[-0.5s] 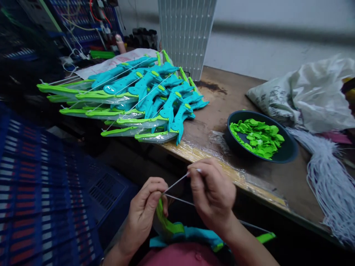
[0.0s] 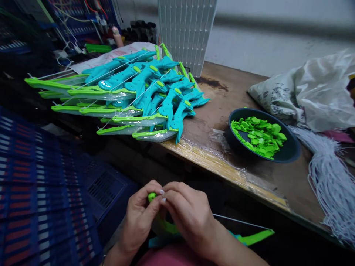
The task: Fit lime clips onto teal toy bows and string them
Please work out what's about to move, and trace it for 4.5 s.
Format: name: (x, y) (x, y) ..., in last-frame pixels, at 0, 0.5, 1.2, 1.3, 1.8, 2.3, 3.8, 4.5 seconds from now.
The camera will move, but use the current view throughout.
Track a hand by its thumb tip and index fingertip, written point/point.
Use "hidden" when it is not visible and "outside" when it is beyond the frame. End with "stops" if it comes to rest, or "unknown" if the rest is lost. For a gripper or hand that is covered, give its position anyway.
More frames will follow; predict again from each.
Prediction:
teal and lime toy bow: (205, 236) (203, 236) (205, 236) (204, 236) (209, 232) (210, 229) (208, 230) (189, 245)
white bowstring: (221, 216) (230, 218) (236, 222) (237, 222) (228, 216) (224, 211) (221, 210) (185, 208)
left hand: (161, 196)/(163, 198) (163, 192)/(165, 197) (166, 198)/(166, 204) (166, 200)/(167, 204) (166, 189)/(167, 203) (170, 187)/(169, 199) (169, 184)/(170, 195) (174, 189)/(170, 200)
right hand: (167, 203)/(161, 201) (166, 198)/(166, 200) (167, 197)/(176, 202) (168, 197)/(176, 203) (178, 195)/(174, 202) (177, 192)/(176, 195) (173, 197)/(169, 189) (198, 213)/(195, 226)

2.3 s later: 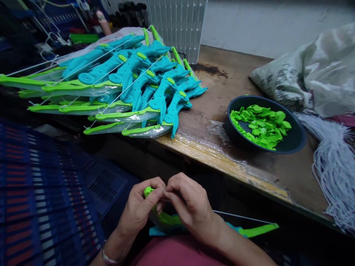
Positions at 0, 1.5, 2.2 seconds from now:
teal and lime toy bow: (204, 231) (202, 231) (181, 249)
white bowstring: (220, 212) (217, 211) (177, 210)
right hand: (169, 193)/(168, 197) (164, 198)/(160, 191) (190, 216)/(187, 230)

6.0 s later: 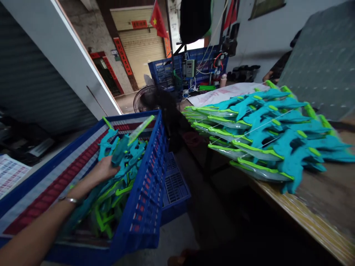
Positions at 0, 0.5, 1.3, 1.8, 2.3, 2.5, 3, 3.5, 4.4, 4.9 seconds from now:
teal and lime toy bow: (108, 168) (180, 153) outside outside outside outside outside outside outside outside
left hand: (120, 164)/(122, 161) (196, 164)/(205, 134) outside outside outside outside/(354, 264) outside outside outside outside

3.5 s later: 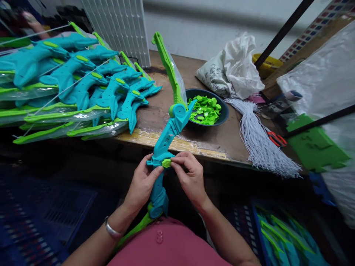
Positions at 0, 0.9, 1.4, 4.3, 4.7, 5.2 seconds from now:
teal and lime toy bow: (160, 162) (156, 170) (152, 164) outside (20, 187) (95, 176)
lime plastic clip: (166, 163) (162, 172) (156, 167) hidden hidden hidden
lime plastic clip: hidden hidden hidden hidden (57, 194) (108, 182)
left hand: (163, 165)/(158, 156) (161, 172)/(153, 166) (154, 168)/(150, 162) outside (32, 183)/(44, 170) (107, 167)/(111, 178)
right hand: (173, 162)/(169, 162) (163, 171)/(166, 163) (166, 157)/(167, 151) unknown

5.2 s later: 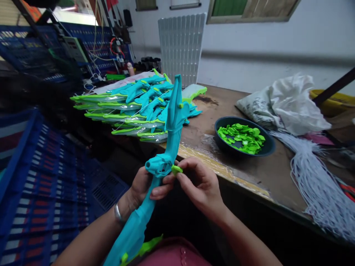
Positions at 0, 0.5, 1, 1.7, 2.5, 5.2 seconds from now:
teal and lime toy bow: (160, 166) (168, 167) (166, 168) (172, 168) (178, 165) (185, 188)
lime plastic clip: hidden hidden hidden hidden (171, 162) (183, 188)
lime plastic clip: (177, 170) (182, 165) (180, 168) (180, 170) (186, 168) hidden
left hand: (166, 162)/(171, 170) (171, 164)/(177, 174) (173, 163)/(178, 176) (176, 166)/(179, 172) (177, 155)/(185, 164) (183, 199)/(193, 190)
right hand: (178, 173)/(176, 168) (182, 171)/(181, 162) (183, 173)/(181, 164) (180, 174)/(182, 168) (187, 173)/(184, 171) (259, 183)/(258, 185)

